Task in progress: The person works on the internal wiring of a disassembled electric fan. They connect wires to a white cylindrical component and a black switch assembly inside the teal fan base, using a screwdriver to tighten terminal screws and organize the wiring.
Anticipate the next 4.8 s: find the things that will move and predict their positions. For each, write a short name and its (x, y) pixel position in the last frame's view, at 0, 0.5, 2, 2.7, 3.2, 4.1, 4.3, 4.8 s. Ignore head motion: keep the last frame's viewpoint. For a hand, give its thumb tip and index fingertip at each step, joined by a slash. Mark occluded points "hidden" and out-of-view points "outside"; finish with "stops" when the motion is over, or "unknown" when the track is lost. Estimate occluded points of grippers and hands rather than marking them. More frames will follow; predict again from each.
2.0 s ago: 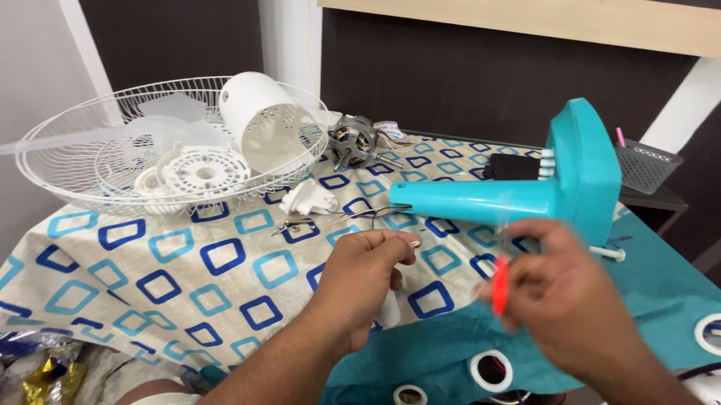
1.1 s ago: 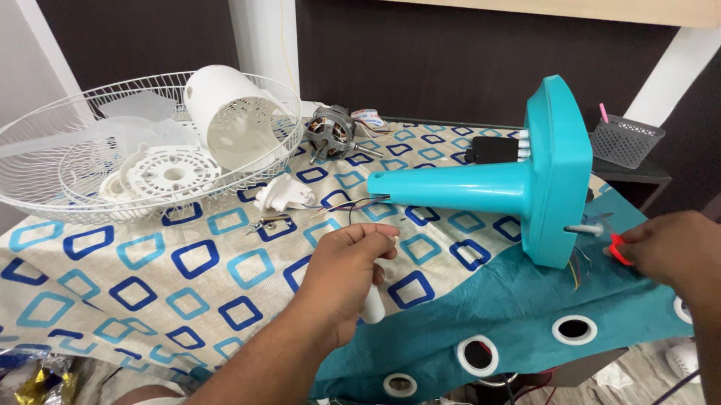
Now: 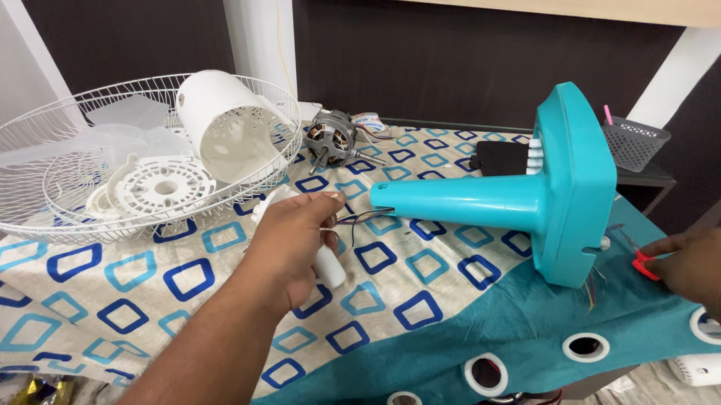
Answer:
teal fan base: (554, 189) (552, 192) (533, 165) (522, 172) (514, 175) (494, 171) stops
white cylindrical capacitor: (328, 267) hidden (375, 217) hidden hidden hidden hidden (412, 276)
bundle of thin coloured wires: (354, 219) (376, 213) (398, 162) (493, 204) (483, 200) (449, 200) (447, 198) (449, 193)
left hand: (340, 200)/(343, 205) (364, 209)/(368, 201) (387, 164)/(393, 171) (404, 171)/(400, 189) (446, 209)/(422, 202) (422, 220)/(424, 202) (435, 225)/(439, 214) (428, 206)/(428, 219)
right hand: (645, 246)/(659, 247) (616, 176)/(586, 190) (444, 181)/(490, 149) (511, 239)/(514, 231) (496, 221)/(491, 230) (463, 245)/(446, 232) (456, 232)/(445, 231) (453, 214)/(459, 196)

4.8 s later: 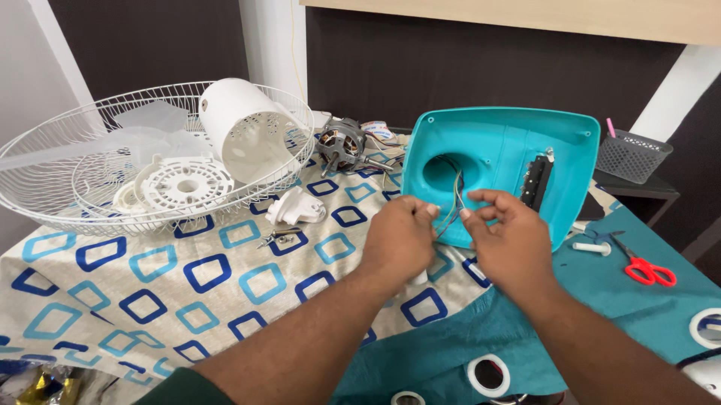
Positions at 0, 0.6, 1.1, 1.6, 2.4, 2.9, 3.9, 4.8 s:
white cylindrical capacitor: (419, 277) (435, 277) (444, 272) (444, 271) (452, 268) (451, 272) (459, 262) (453, 267)
bundle of thin coloured wires: (456, 197) (455, 190) (455, 187) (459, 187) stops
left hand: (436, 209)/(435, 222) (440, 198)/(440, 205) (447, 201)/(451, 212) (451, 202)/(459, 216) (461, 200)/(470, 210) (457, 200)/(462, 211) (461, 211)/(471, 203) (459, 197)/(471, 215)
right hand: (459, 217)/(466, 200) (459, 215)/(463, 208) (458, 211)/(460, 206) (473, 205)/(477, 208) (472, 211)/(471, 213) (472, 211)/(473, 214) (465, 218)/(471, 212) (471, 225)/(487, 199)

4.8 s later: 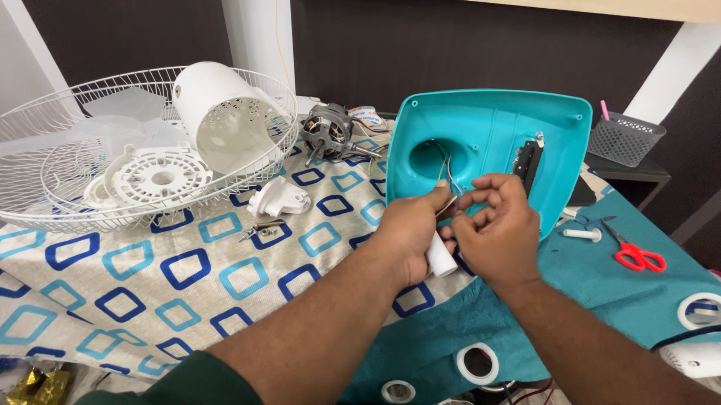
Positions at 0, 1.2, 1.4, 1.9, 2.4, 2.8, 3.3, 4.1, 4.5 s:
bundle of thin coloured wires: (447, 171) (444, 159) (467, 176) (449, 171) (447, 164) (445, 166) stops
left hand: (446, 183)/(457, 202) (448, 175)/(433, 170) (459, 171)/(450, 166) (443, 183)/(438, 187) (452, 184)/(454, 183) (454, 187)/(455, 190) (458, 191)/(460, 192) (460, 185)/(460, 198) (459, 191)/(463, 204)
right hand: (458, 213)/(474, 185) (464, 194)/(463, 192) (468, 194)/(463, 189) (461, 197)/(462, 195) (462, 197)/(462, 193) (462, 197)/(460, 193) (463, 198)/(467, 187) (463, 197)/(461, 191) (464, 197)/(462, 192)

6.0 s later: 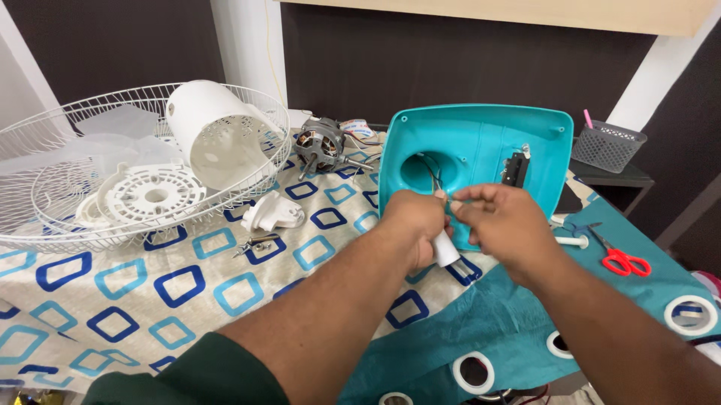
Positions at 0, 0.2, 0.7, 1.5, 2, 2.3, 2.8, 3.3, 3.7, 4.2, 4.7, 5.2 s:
white cylindrical capacitor: (444, 249) (443, 245) (445, 247) (451, 247) (456, 245) (452, 248) (452, 244) (455, 248) (454, 239) (461, 234) (458, 239) (455, 244)
left hand: (444, 194)/(449, 206) (444, 192)/(448, 200) (450, 189)/(452, 200) (458, 184)/(457, 196) (460, 188)/(460, 194) (460, 186)/(462, 201) (457, 192)/(458, 196) (461, 189)/(461, 197) (448, 184)/(450, 189) (453, 186)/(453, 189) (456, 184)/(459, 194) (449, 180)/(455, 190)
right hand: (460, 210)/(457, 206) (456, 214)/(455, 194) (460, 194)/(450, 200) (469, 191)/(467, 204) (467, 197)/(471, 193) (467, 193)/(460, 204) (472, 199)/(465, 189) (462, 188)/(460, 196) (467, 199)/(467, 186) (465, 193)/(464, 184) (462, 194)/(462, 205) (475, 183)/(456, 209)

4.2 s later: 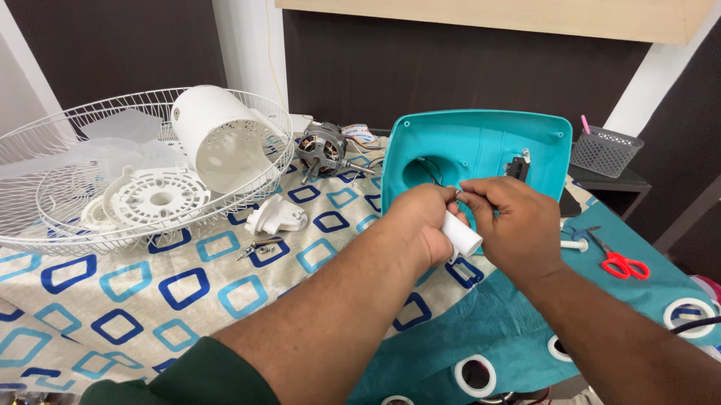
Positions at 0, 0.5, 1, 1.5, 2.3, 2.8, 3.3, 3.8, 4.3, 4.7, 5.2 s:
white cylindrical capacitor: (461, 235) (458, 240) (455, 245) (450, 232) (408, 240) (385, 237) (385, 237) (385, 237) (394, 237) (400, 238) (421, 211)
small metal screw: hidden hidden hidden hidden hidden hidden (262, 244) (271, 241) (367, 231) hidden hidden
left hand: (452, 188)/(453, 191) (455, 186)/(458, 195) (449, 182)/(455, 192) (425, 176)/(441, 199) (235, 251)/(228, 236) (229, 260)/(229, 246) (232, 255)/(232, 253) (233, 256)/(231, 254) (338, 247)/(324, 232) (404, 256)/(391, 260) (421, 225)/(402, 224)
right hand: (465, 195)/(464, 186) (462, 196)/(461, 207) (474, 185)/(456, 210) (459, 225)/(443, 235) (408, 243)/(428, 234) (342, 271)/(352, 259) (265, 258)/(275, 240) (273, 249)/(280, 243) (372, 243)/(371, 224) (419, 262)/(413, 247) (430, 230)/(414, 223)

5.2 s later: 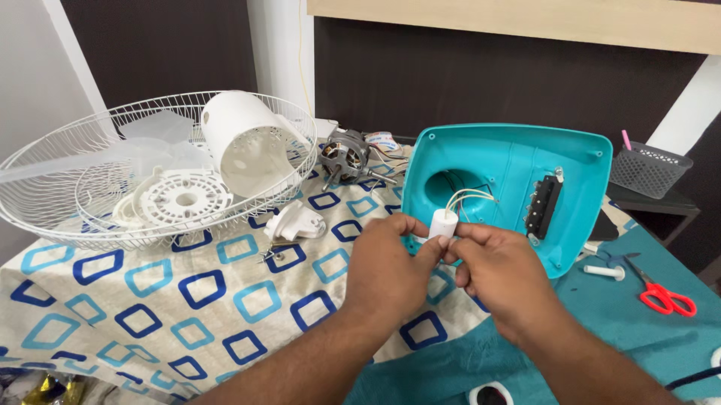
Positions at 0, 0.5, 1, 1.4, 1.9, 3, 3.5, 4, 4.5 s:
white cylindrical capacitor: (443, 227) (454, 202) (473, 203) (465, 197) (468, 178) (486, 186) (472, 187) (484, 184) (475, 182)
left hand: (443, 241)/(423, 238) (453, 209)/(443, 207) (463, 216)/(468, 200) (475, 206)/(466, 200) (482, 187)/(464, 179) (485, 165)/(481, 212) (453, 152)/(476, 214) (480, 183)/(446, 211) (478, 187)/(468, 170)
right hand: (452, 246)/(435, 237) (468, 211)/(459, 223) (484, 204)/(489, 218) (482, 207)/(462, 211) (509, 204)/(502, 196) (488, 201)/(484, 198) (488, 202)/(478, 198) (483, 204)/(474, 206) (474, 206)/(465, 206)

